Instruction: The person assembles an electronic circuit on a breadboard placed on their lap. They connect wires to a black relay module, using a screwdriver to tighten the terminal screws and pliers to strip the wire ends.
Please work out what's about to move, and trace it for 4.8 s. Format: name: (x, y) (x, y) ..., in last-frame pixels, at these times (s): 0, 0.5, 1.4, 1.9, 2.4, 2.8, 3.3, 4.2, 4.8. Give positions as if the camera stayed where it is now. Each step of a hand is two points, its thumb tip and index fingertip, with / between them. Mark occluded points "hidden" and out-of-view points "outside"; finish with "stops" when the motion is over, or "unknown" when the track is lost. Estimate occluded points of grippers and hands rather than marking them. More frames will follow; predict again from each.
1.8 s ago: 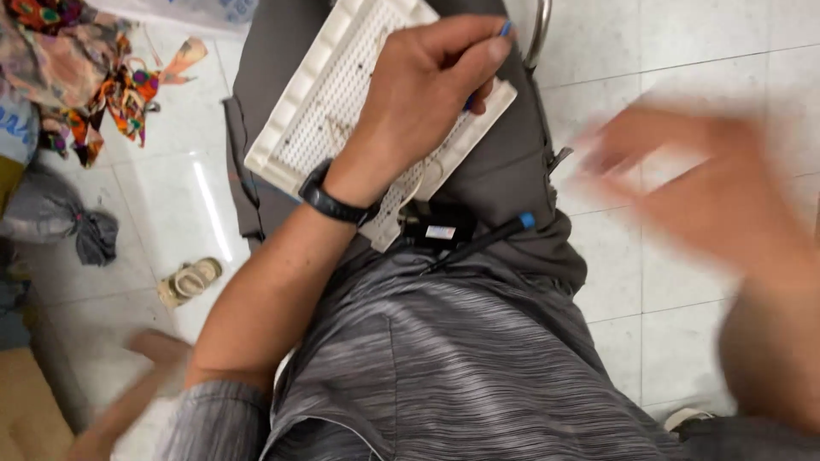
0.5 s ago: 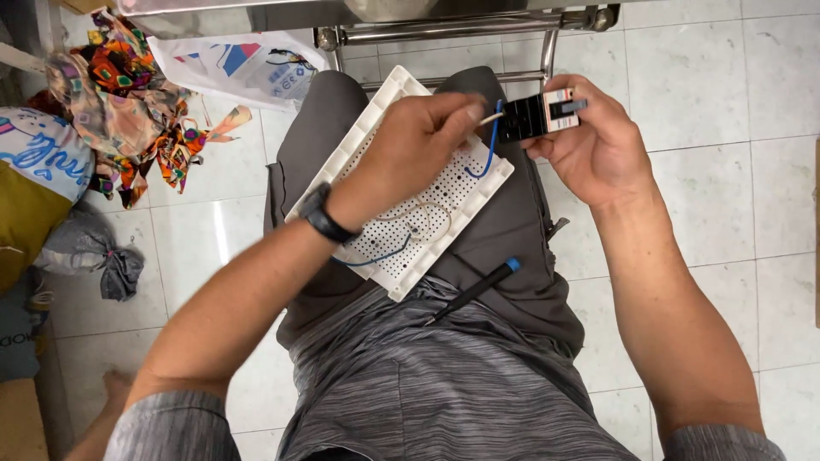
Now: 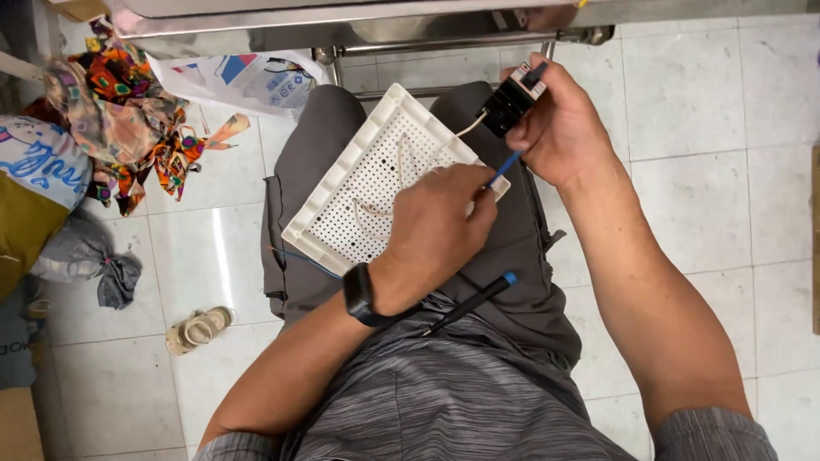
black relay module: (514, 99) (499, 108) (481, 166) (487, 176) (487, 174) (482, 170) (481, 168) (475, 169) (467, 173)
black screwdriver with blue cap: (471, 303) (471, 303) (573, 267) (527, 259) (524, 261) (527, 247) (520, 253) (522, 216) hidden
blue wire: (501, 170) (519, 185) stops
left hand: (486, 193)/(491, 178) (496, 98)/(474, 85) (495, 188)/(487, 137) (490, 196)/(488, 152) (493, 197)/(487, 147) (491, 192)/(484, 147) (487, 188)/(481, 143) (496, 190)/(481, 144) (495, 191)/(478, 146)
right hand: (531, 58)/(525, 74) (509, 48)/(511, 94) (608, 274)/(617, 251) (548, 235)/(561, 245) (526, 224)/(531, 241) (527, 215)/(534, 231) (522, 218)/(532, 236) (489, 198)/(507, 190) (493, 203)/(480, 185)

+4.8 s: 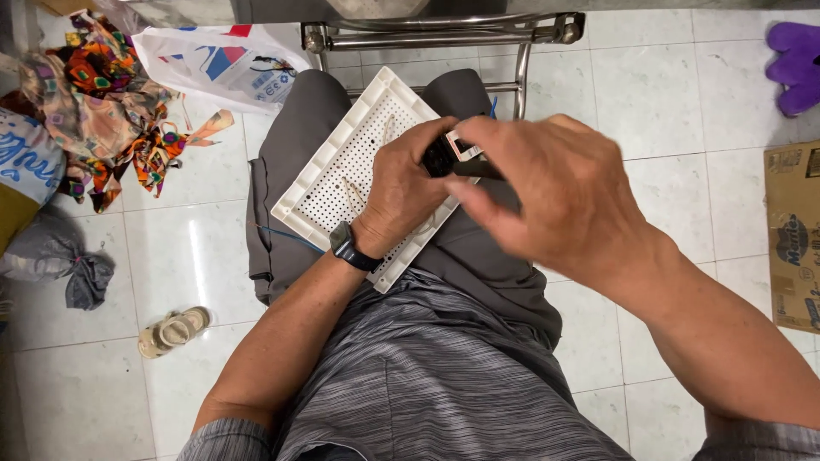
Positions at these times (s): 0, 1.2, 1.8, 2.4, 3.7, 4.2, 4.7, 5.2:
black relay module: (451, 150) (451, 147) (460, 127) (471, 127) (496, 77) (497, 81) (495, 87) (491, 95)
black screwdriver with blue cap: hidden (490, 159) (587, 155) (528, 182) (523, 130) (527, 132) (531, 126) (538, 129)
blue wire: (493, 106) (493, 106) (493, 106) (493, 106) (477, 123) (486, 120) (487, 129) (484, 128)
left hand: (477, 167)/(461, 124) (471, 165)/(459, 123) (464, 150)/(450, 105) (468, 161)/(451, 100) (478, 139)/(492, 135) (480, 135)/(469, 171) (479, 147)/(467, 173) (480, 146)/(475, 160)
right hand: (476, 164)/(464, 141) (469, 168)/(468, 132) (622, 65)/(609, 118) (509, 115)/(503, 95) (515, 56)/(511, 78) (520, 57)/(516, 77) (520, 61)/(512, 81) (505, 68)/(496, 84)

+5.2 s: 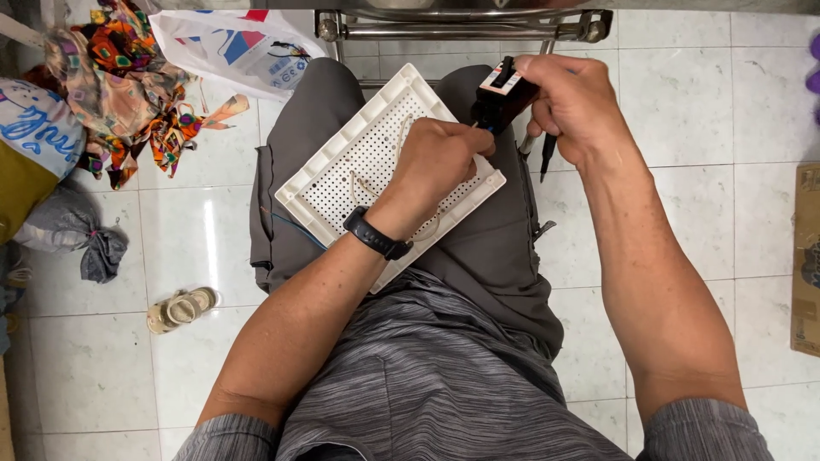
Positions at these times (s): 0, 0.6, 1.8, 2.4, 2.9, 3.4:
black relay module: (504, 95) (498, 97) (497, 93) (496, 80) stops
black screwdriver with blue cap: (551, 133) (542, 131) (555, 112) (558, 96) (566, 84) (551, 91)
blue wire: (487, 130) (482, 129) (394, 132) (383, 145) (406, 133) (400, 134)
left hand: (487, 148)/(481, 162) (482, 139)/(489, 163) (461, 143)/(435, 174) (453, 129)/(435, 164) (462, 112)/(459, 145) (465, 111)/(453, 145)
right hand: (520, 67)/(510, 83) (518, 67)/(515, 91) (482, 59)/(502, 82) (474, 60)/(507, 73) stops

